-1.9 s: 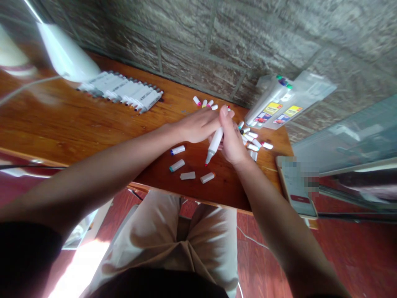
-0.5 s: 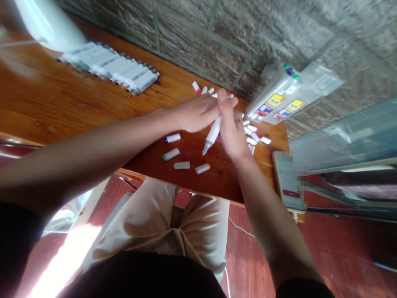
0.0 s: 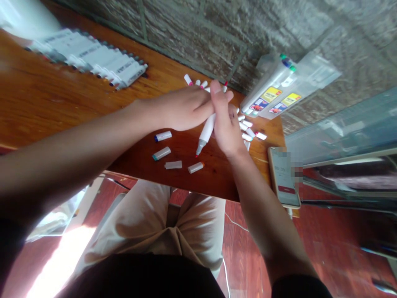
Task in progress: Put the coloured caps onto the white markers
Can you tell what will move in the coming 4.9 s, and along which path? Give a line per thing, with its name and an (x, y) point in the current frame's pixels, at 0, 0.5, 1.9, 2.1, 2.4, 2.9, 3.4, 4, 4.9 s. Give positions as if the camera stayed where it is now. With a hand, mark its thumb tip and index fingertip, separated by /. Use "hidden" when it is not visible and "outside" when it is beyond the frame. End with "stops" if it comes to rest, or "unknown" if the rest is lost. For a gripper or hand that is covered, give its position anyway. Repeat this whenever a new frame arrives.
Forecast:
white marker with red tips: (211, 121) (213, 123) (210, 122) (210, 123) (211, 121) (210, 122) (210, 126) (217, 120) (227, 118)
left hand: (232, 98)/(219, 117) (229, 102)/(216, 117) (232, 101)/(209, 119) (235, 99)/(210, 118) (235, 93)/(206, 118) (235, 94)/(207, 115) (233, 104)/(206, 121) (245, 101)/(229, 113) (236, 95)/(222, 110)
right hand: (211, 80)/(211, 123) (209, 92)/(206, 125) (206, 89)/(218, 127) (205, 89)/(221, 126) (202, 92)/(219, 127) (201, 91)/(213, 122) (209, 92)/(219, 128) (199, 103)/(211, 124) (225, 89)/(221, 123)

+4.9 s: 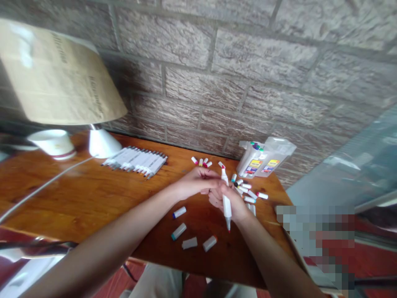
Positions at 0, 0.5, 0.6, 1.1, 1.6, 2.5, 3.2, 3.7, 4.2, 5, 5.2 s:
white marker with red tips: (226, 197) (225, 193) (220, 190) (218, 189) (220, 191) (222, 186) stops
right hand: (220, 184)/(223, 197) (216, 180)/(220, 194) (216, 182)/(218, 191) (217, 182)/(217, 195) (215, 183)/(222, 196) (213, 187)/(218, 198) (213, 183)/(212, 194) (212, 187)/(212, 196) (211, 184)/(209, 194) (213, 181)/(214, 196) (213, 182)/(212, 195)

